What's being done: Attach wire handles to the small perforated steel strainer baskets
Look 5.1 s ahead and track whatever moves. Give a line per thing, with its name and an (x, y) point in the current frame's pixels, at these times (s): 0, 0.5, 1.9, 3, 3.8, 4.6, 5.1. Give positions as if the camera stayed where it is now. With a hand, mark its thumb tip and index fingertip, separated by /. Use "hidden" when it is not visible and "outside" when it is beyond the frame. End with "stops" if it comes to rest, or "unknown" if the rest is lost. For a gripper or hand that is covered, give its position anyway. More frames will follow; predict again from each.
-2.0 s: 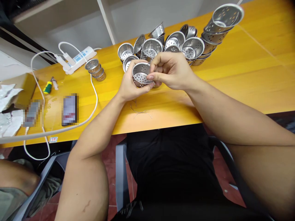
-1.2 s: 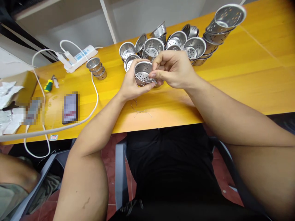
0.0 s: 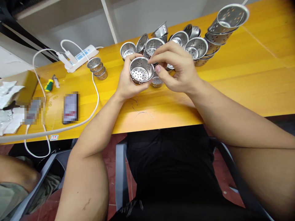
small perforated steel basket: (141, 70) (141, 70) (178, 41) (173, 37) stops
small perforated steel basket: (157, 81) (157, 81) (157, 81) (156, 80) (143, 65) (123, 55) (125, 56)
thin curved wire handle: hidden hidden hidden hidden hidden (137, 91) (150, 88)
left hand: (148, 86)/(139, 57) (147, 88)/(139, 57) (132, 69)/(121, 46) (133, 67)/(126, 51) (148, 85)/(143, 56) (135, 68)/(115, 44) (137, 69)/(119, 46)
right hand: (149, 72)/(147, 70) (147, 81)/(143, 78) (188, 41)/(182, 35) (160, 88)/(159, 90) (151, 81)/(145, 80) (143, 104)/(142, 106) (156, 94)/(153, 94)

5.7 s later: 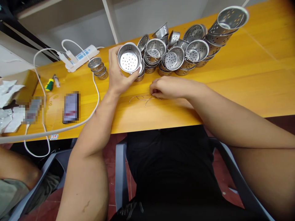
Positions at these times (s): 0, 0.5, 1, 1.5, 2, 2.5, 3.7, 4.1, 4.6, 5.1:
small perforated steel basket: (130, 58) (129, 58) (130, 60) (129, 61) (130, 63) (131, 64) (146, 78) (146, 74) stops
thin curved wire handle: (150, 90) (148, 85) (155, 73) (158, 61) (153, 62) (154, 58) (153, 66) (159, 55) (154, 62) (153, 70)
left hand: (139, 71)/(125, 48) (140, 70)/(124, 48) (140, 73)/(125, 48) (141, 74)/(126, 47) (142, 76)/(126, 47) (141, 78)/(128, 45) (151, 95)/(151, 70) (151, 88)/(145, 62) (154, 90)/(146, 61) (151, 87)/(146, 63)
right hand: (156, 94)/(153, 97) (155, 92)/(153, 91) (150, 70)/(150, 69) (152, 69)/(152, 63) (153, 62)/(155, 60) (154, 59)/(160, 63) (150, 71)/(154, 69) (155, 60)/(162, 60) (147, 69)/(155, 68) (154, 78)/(151, 73)

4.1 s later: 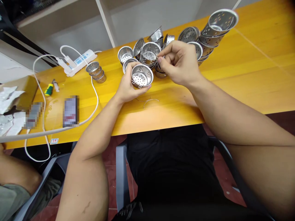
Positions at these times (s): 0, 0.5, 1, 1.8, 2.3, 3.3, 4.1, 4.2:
small perforated steel basket: (142, 76) (142, 76) (140, 75) (142, 75) (142, 75) (139, 73) (110, 64) (111, 66)
thin curved wire handle: (153, 59) (149, 66) (148, 74) (148, 74) (148, 75) hidden hidden hidden
left hand: (148, 90)/(141, 65) (151, 92)/(142, 64) (147, 89)/(142, 66) (151, 87)/(144, 67) (152, 87)/(144, 66) (150, 84)/(138, 62) (119, 66)/(103, 58) (118, 69)/(104, 61)
right hand: (149, 63)/(157, 63) (143, 72)/(150, 71) (148, 80)/(147, 76) (140, 84)/(150, 77) (141, 85)/(150, 79) (146, 87)/(141, 82) (152, 62)/(157, 52) (152, 61)/(157, 55)

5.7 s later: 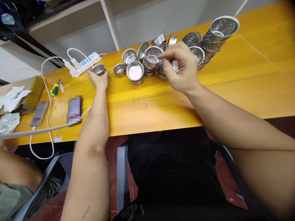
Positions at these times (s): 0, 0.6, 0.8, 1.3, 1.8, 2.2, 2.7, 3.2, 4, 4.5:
small perforated steel basket: (99, 70) (98, 68) (99, 69) (95, 66) (110, 64) (111, 68) (116, 74) (112, 68) (112, 64) (120, 65)
small perforated steel basket: hidden hidden (103, 72) (99, 71) (112, 69) (115, 73) (119, 81) stops
thin curved wire handle: (153, 101) (153, 101) (153, 101) (153, 101) (153, 101) (153, 101) (151, 104) (154, 101) (154, 95) (154, 75)
left hand: (106, 72)/(92, 66) (105, 72)/(93, 65) (108, 74)/(95, 67) (116, 63)/(106, 61) (121, 66)/(104, 56) (118, 64)/(108, 62) (122, 79)/(114, 68) (125, 66)/(108, 59) (126, 66)/(106, 55) (136, 71)/(116, 57)
right hand: (148, 77)/(147, 58) (158, 62)/(151, 56) (149, 76)/(146, 60) (155, 64)/(148, 56) (157, 62)/(149, 54) (152, 102)/(151, 98) (158, 103)/(158, 104) (163, 101)/(161, 101) (160, 98)/(160, 97) (148, 77)/(150, 78)

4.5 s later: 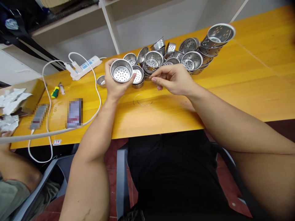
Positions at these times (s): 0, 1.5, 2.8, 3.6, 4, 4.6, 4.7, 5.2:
small perforated steel basket: (122, 71) (146, 77) (148, 77) (148, 80) stops
thin curved wire handle: (154, 80) (159, 73) (159, 72) (157, 73) (157, 73) (154, 80) stops
left hand: (137, 74)/(117, 62) (158, 86)/(147, 68) (152, 92)/(148, 67) (155, 93)/(149, 70) (156, 98)/(150, 71) (153, 92)/(149, 74) stops
right hand: (148, 81)/(150, 81) (150, 71)/(153, 72) (151, 73)/(157, 72) (150, 76)/(157, 75) (148, 76)/(155, 76) (152, 85)/(153, 79) (154, 90)/(155, 80) (149, 91)/(156, 83)

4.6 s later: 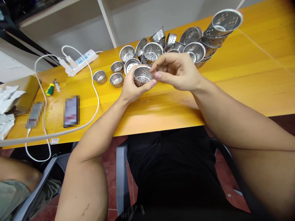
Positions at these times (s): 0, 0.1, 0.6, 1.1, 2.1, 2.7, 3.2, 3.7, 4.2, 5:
small perforated steel basket: (143, 76) (143, 76) (146, 76) (146, 77) (142, 72) (144, 73) (141, 74) (155, 85) (154, 80) (154, 80)
small perforated steel basket: (117, 80) (117, 80) (117, 80) (117, 80) (117, 80) (117, 80) (117, 80) (117, 80) (110, 69) (119, 65)
left hand: (152, 88)/(147, 68) (152, 89)/(148, 68) (153, 89)/(148, 67) (153, 89)/(148, 68) (151, 82)/(142, 58) (155, 81)/(146, 58) (150, 89)/(140, 57) (119, 64)/(109, 56) (122, 77)/(110, 62) (135, 72)/(117, 54)
right hand: (150, 80)/(151, 74) (152, 85)/(153, 75) (146, 87)/(154, 78) (145, 88)/(154, 78) (149, 73)/(148, 75) (150, 85)/(139, 80) (146, 88)/(145, 82) (153, 88)/(156, 90) (146, 103)/(146, 103) (153, 105)/(153, 106)

